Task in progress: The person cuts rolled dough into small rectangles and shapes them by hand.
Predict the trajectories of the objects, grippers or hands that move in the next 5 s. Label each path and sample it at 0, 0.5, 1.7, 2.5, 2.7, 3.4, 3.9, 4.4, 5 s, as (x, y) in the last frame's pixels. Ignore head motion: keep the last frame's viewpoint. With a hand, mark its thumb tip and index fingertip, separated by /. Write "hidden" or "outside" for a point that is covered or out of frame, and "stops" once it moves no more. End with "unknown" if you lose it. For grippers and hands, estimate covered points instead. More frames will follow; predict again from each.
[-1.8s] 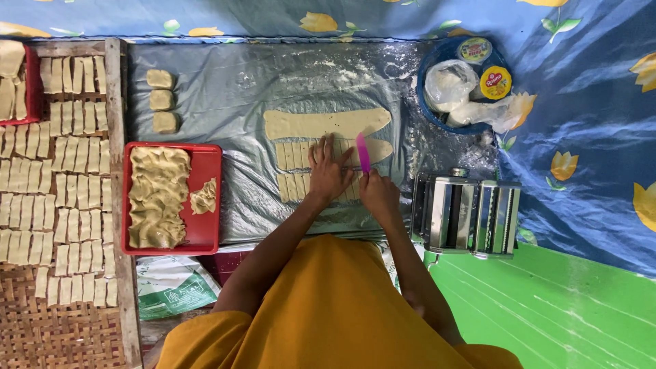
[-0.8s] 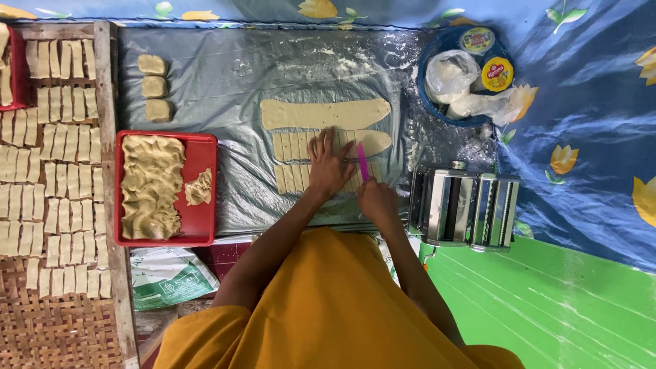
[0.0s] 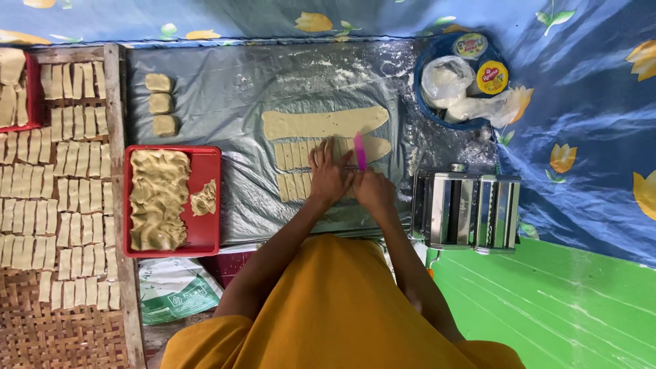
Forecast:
pink plastic knife: (361, 158) (368, 157) (367, 158) (369, 166) (367, 158) (371, 156) (373, 159) (376, 178) (380, 154)
right hand: (358, 174)/(366, 178) (367, 173)/(371, 176) (361, 174)/(370, 175) (367, 182)/(373, 186) (362, 172)/(370, 177) (369, 172)/(376, 176) (367, 175)/(378, 180) (375, 196)/(382, 201) (379, 171)/(383, 175)

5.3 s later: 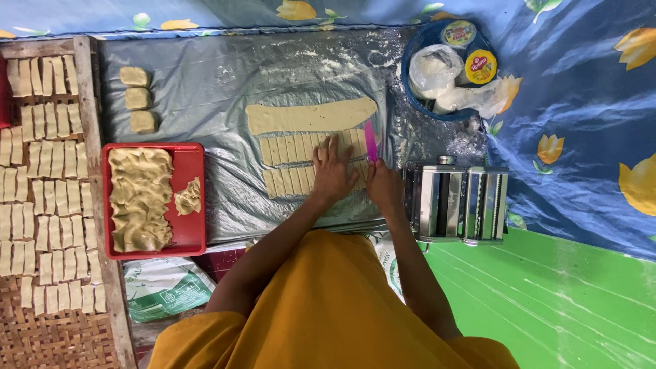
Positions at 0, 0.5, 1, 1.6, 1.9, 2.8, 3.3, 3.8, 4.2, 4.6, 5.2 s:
pink plastic knife: (371, 147) (368, 150) (378, 177) (388, 197) (380, 190) (306, 172) (265, 166) (243, 136) (244, 136) (251, 138) (249, 154)
rounded dough scrap: (378, 138) (378, 138) (378, 138) (381, 129) (370, 110) (154, 191) hidden hidden hidden hidden hidden
left hand: (356, 173)/(350, 147) (359, 170)/(355, 146) (354, 141)/(357, 126) (367, 134)/(362, 126) (357, 114)/(358, 109) (160, 193)/(154, 184) (155, 194)/(154, 189) (150, 210)/(149, 205) (147, 209)/(145, 204) (152, 205)/(152, 200) (161, 196)/(162, 186)
right hand: (371, 163)/(375, 167) (369, 169)/(374, 170) (376, 193)/(377, 199) (384, 213)/(383, 222) (376, 206)/(375, 210) (306, 191)/(311, 194) (265, 184)/(268, 181) (243, 151)/(254, 155) (243, 152)/(255, 156) (250, 151)/(258, 158) (251, 166)/(250, 182)

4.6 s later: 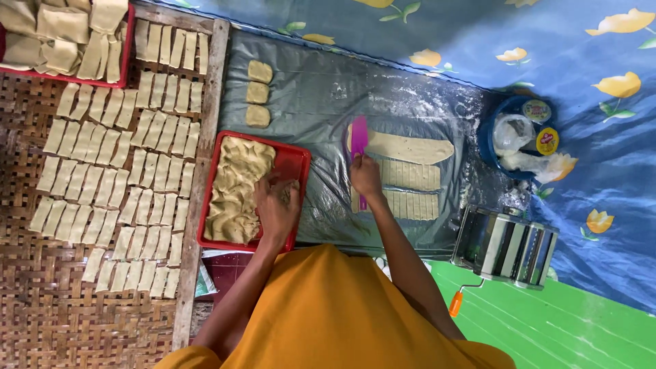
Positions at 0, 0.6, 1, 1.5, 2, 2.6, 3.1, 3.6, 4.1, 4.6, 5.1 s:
pink plastic knife: (358, 144) (366, 158) (384, 182) (380, 176) (358, 154) (353, 160) (332, 183) (364, 161) (365, 140) stops
thin dough trimming: (348, 136) (348, 136) (352, 138) (349, 131) (347, 131) (349, 138) (315, 161) hidden hidden hidden hidden
left hand: (293, 186)/(290, 181) (310, 180)/(310, 171) (354, 150)/(355, 134) (355, 146)/(354, 141) (349, 146)/(348, 132) (351, 142)/(347, 135) (319, 170)/(315, 162) (288, 194)/(292, 187) (306, 187)/(303, 176) (353, 153)/(357, 144) (360, 147)/(366, 131)
right hand: (357, 155)/(356, 162) (366, 169)/(357, 183) (381, 197)/(374, 207) (380, 192)/(376, 193) (356, 171)/(360, 171) (353, 173)/(348, 181) (340, 201)/(338, 203) (365, 175)/(365, 178) (364, 155)/(367, 158) stops

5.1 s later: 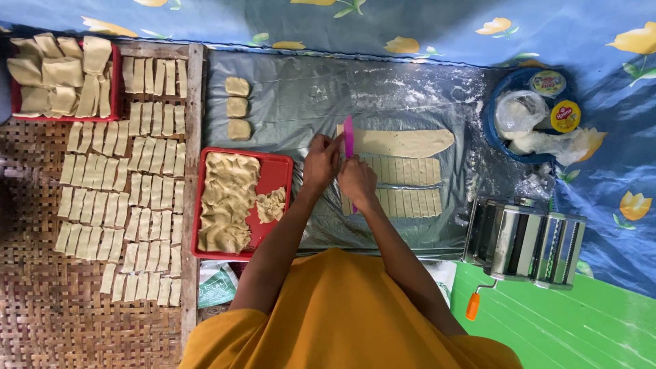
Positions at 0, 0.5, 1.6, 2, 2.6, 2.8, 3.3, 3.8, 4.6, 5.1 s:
pink plastic knife: (348, 142) (346, 147) (349, 161) (348, 143) (355, 146) (354, 147) (354, 146) (353, 147) (356, 162) (357, 164)
left hand: (339, 150)/(343, 133) (338, 155)/(342, 135) (339, 152)/(340, 134) (338, 157)/(341, 136) (347, 159)/(346, 136) stops
right hand: (345, 162)/(352, 163) (341, 164)/(348, 168) (346, 180)/(353, 183) (346, 159)/(353, 162) (352, 160)/(359, 166) (351, 159)/(358, 167) (351, 160)/(358, 165) (351, 162)/(357, 168) (352, 181)/(360, 182) (355, 181)/(361, 186)

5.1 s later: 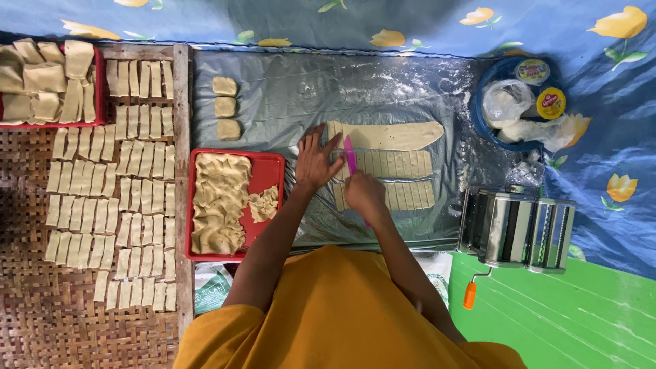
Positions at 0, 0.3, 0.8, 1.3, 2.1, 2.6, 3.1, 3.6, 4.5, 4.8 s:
pink plastic knife: (351, 161) (347, 144) (355, 147) (353, 145) (352, 146) (355, 159) stops
right hand: (349, 177)/(356, 182) (341, 158)/(351, 162) (353, 162)/(360, 165) (351, 160)/(358, 165) (350, 162)/(357, 165) (353, 175)/(360, 179) (351, 176)/(359, 181) stops

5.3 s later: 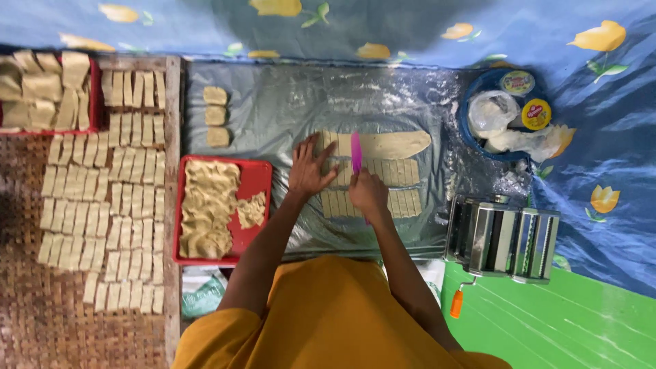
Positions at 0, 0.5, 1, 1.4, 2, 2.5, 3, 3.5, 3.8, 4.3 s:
pink plastic knife: (356, 158) (347, 151) (347, 152) (345, 154) (344, 165) (347, 169) (346, 149) (359, 155) stops
left hand: (337, 168)/(333, 143) (343, 165)/(336, 140) (344, 165)/(340, 140) (341, 163)/(341, 142) (338, 163)/(336, 144) (336, 167)/(334, 150) (336, 169)/(333, 152) (348, 170)/(347, 147) stops
right hand: (354, 174)/(361, 176) (346, 166)/(352, 170) (342, 167)/(350, 171) (338, 170)/(342, 176) (337, 190)/(343, 185) (341, 192)/(347, 191) (339, 170)/(346, 168) (358, 172)/(363, 173) (356, 172)/(362, 176) (348, 170)/(352, 179)

